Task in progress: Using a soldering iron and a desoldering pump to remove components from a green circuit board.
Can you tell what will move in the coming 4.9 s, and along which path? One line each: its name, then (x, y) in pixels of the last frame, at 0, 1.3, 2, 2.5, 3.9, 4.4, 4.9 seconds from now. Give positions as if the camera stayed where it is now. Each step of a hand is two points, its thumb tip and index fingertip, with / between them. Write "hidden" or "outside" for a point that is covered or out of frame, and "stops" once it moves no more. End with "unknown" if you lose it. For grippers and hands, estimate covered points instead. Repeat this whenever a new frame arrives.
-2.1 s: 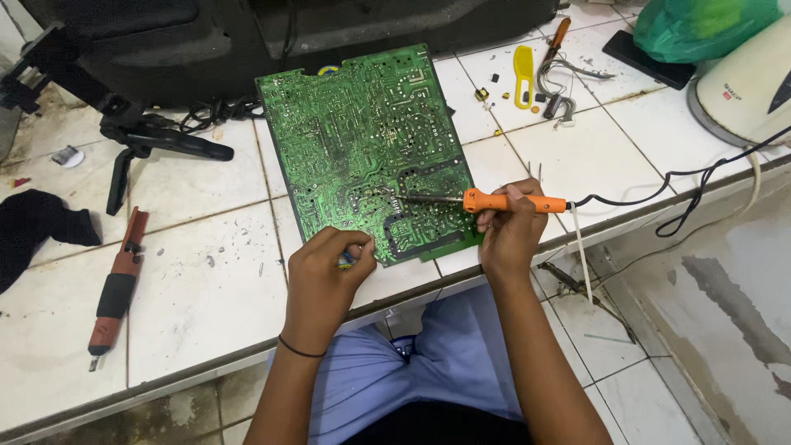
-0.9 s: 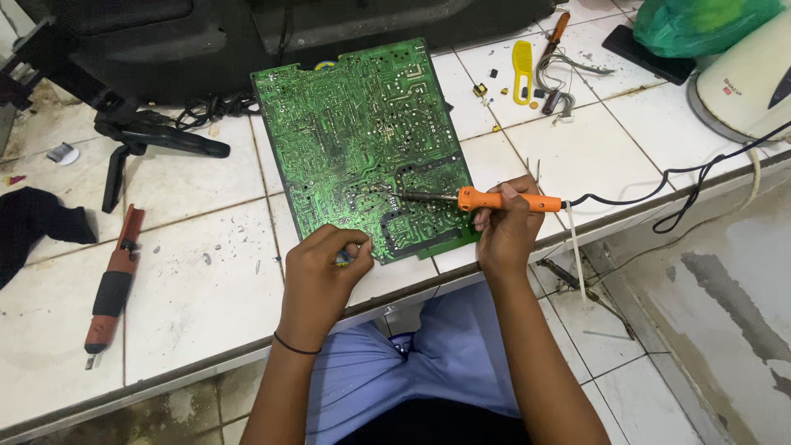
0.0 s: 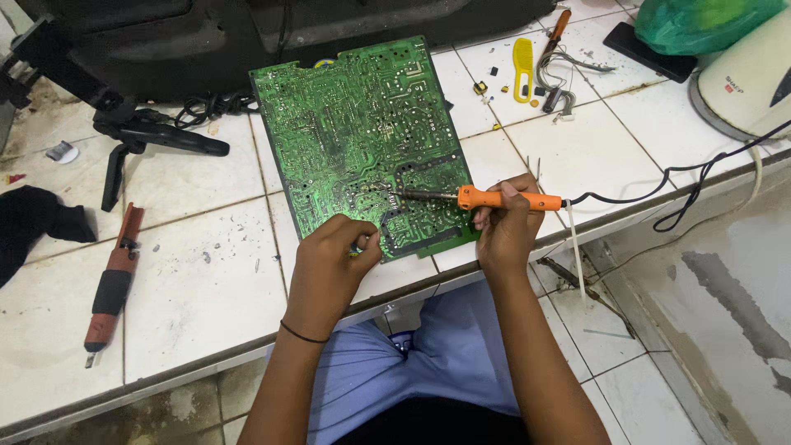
orange soldering iron: (482, 198) (486, 196) (484, 198) (489, 196) (489, 212) (490, 208) (485, 204)
right hand: (507, 183)/(500, 194) (514, 181)/(505, 192) (510, 182)/(502, 193) (518, 182)/(509, 191) (512, 204)/(508, 207) (513, 198)/(504, 203) (508, 195)/(506, 203)

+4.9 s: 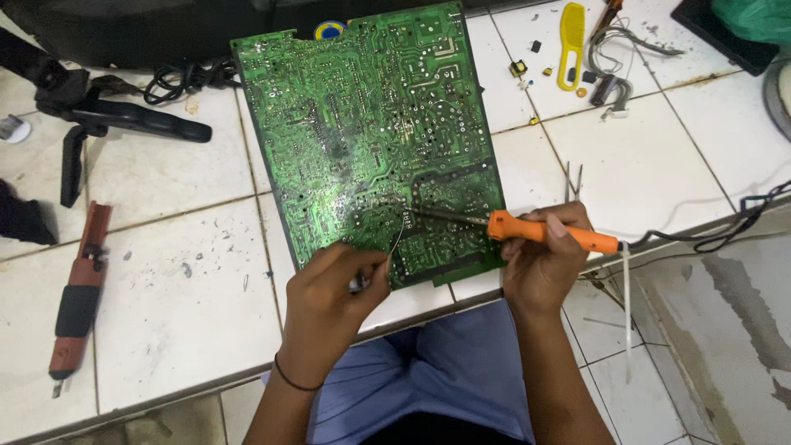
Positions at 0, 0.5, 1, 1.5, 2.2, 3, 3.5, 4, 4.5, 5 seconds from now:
small spool of solder wire: (357, 282) (359, 277) (352, 279) (353, 277) (357, 273) (360, 270) (364, 262) (373, 255) (355, 255) (353, 263)
left hand: (387, 264)/(387, 262) (388, 265)/(386, 262) (386, 264)/(386, 268) (384, 261)/(385, 264) (385, 261)/(385, 262) (392, 257)/(390, 258) (389, 252)/(391, 252) (393, 242)/(393, 244) (386, 239)/(386, 240) (386, 249)/(382, 254)
right hand: (549, 222)/(544, 228) (551, 206)/(533, 214) (552, 209)/(538, 216) (558, 213)/(543, 214) (556, 212)/(542, 219) (552, 213)/(538, 220) (553, 210)/(540, 216) (552, 210)/(538, 217) (560, 204)/(541, 210) (555, 209)/(538, 214)

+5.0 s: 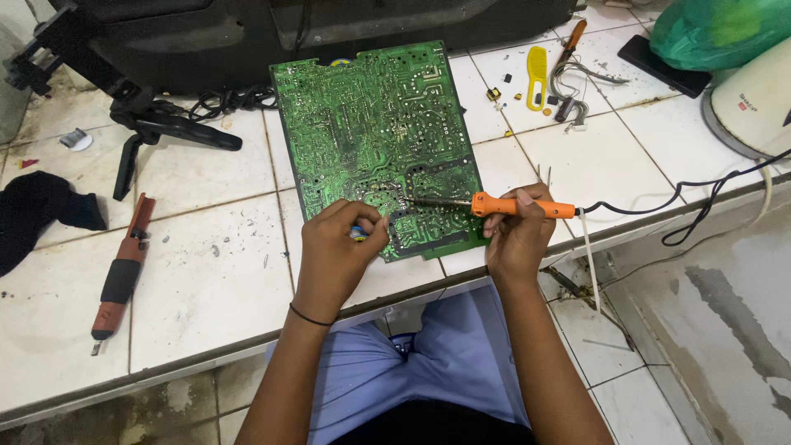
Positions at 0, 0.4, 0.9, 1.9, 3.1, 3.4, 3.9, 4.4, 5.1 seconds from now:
orange soldering iron: (494, 205) (497, 202) (496, 206) (494, 207) (492, 206) (493, 207) (493, 208) (502, 184) (486, 148)
small spool of solder wire: (358, 231) (364, 241) (362, 237) (373, 233) hidden hidden (314, 210) (339, 221) (336, 218)
left hand: (385, 221)/(382, 224) (382, 230)/(382, 225) (380, 221)/(379, 222) (383, 217)/(383, 217) (394, 208)/(394, 209) (388, 202)/(386, 203) (332, 183)/(330, 183) (356, 206)/(353, 201) (344, 206)/(348, 204)
right hand: (523, 192)/(511, 200) (528, 189)/(514, 197) (524, 192)/(512, 203) (520, 193)/(512, 203) (519, 193)/(510, 201) (520, 193)/(512, 201) (520, 193)/(511, 202) (534, 196)/(521, 175) (469, 167)/(473, 173)

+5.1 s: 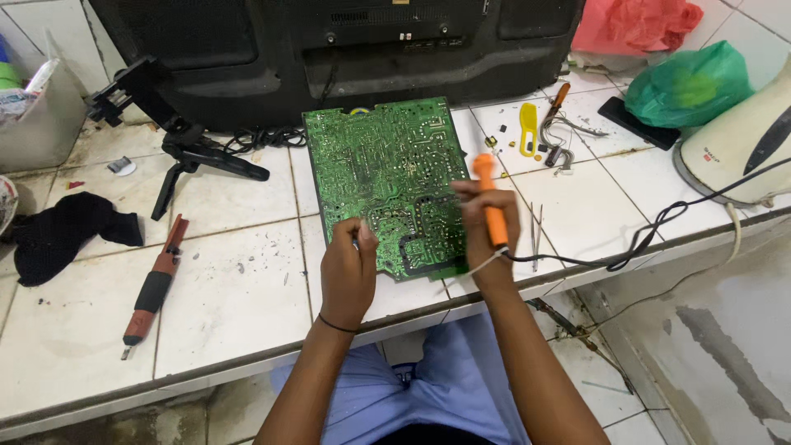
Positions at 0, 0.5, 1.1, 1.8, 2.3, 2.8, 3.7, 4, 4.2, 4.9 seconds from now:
orange soldering iron: (487, 183) (403, 195) (433, 186) (486, 217) (502, 229) (496, 234) stops
small spool of solder wire: (355, 241) (362, 248) (372, 257) (369, 259) (360, 270) (354, 282) hidden hidden hidden hidden
left hand: (364, 230)/(365, 230) (357, 236)/(355, 228) (394, 244)/(388, 232) (394, 240)/(395, 233) (385, 256)/(383, 249) (377, 268)/(377, 268) (380, 269)/(380, 270) (378, 268)/(381, 268) (380, 266)/(380, 267) (384, 262)/(382, 260)
right hand: (473, 198)/(476, 204) (380, 231)/(404, 227) (410, 214)/(433, 218) (506, 219)/(504, 204) (532, 227)/(517, 223) (524, 229)/(512, 230) stops

